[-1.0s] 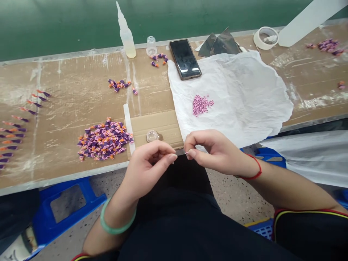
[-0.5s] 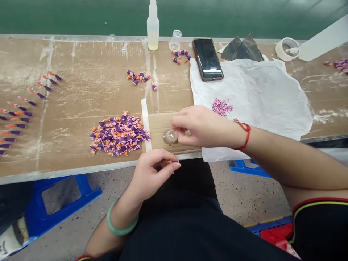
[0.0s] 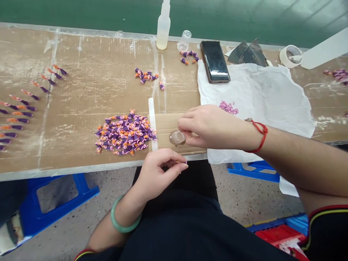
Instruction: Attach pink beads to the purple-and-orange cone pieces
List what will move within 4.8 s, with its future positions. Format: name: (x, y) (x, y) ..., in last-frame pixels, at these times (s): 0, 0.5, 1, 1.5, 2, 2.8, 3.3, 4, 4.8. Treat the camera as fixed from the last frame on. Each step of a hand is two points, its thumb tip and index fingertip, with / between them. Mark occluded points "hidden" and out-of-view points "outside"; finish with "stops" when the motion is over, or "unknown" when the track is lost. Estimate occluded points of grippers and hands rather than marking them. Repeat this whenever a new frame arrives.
purple-and-orange cone piece: hidden (180, 153) (196, 161) (201, 162) (205, 162) (208, 165) hidden hidden hidden
small pink bead: (202, 151) (189, 147) (200, 160) hidden hidden (213, 164) hidden hidden hidden
left hand: (186, 165)/(187, 167) (184, 159)/(179, 154) (197, 167)/(195, 165) (200, 167)/(201, 165) (205, 167)/(204, 163) (201, 165)/(215, 170) (157, 130)/(157, 136) (159, 85)/(161, 81) (200, 168)/(196, 175)
right hand: (182, 132)/(192, 136) (189, 147)/(197, 152) (204, 158)/(216, 165) (208, 162)/(214, 172) (211, 161)/(217, 172) (231, 150)/(220, 156) (236, 135)/(228, 141) (257, 122)/(247, 126) (224, 118)/(222, 124)

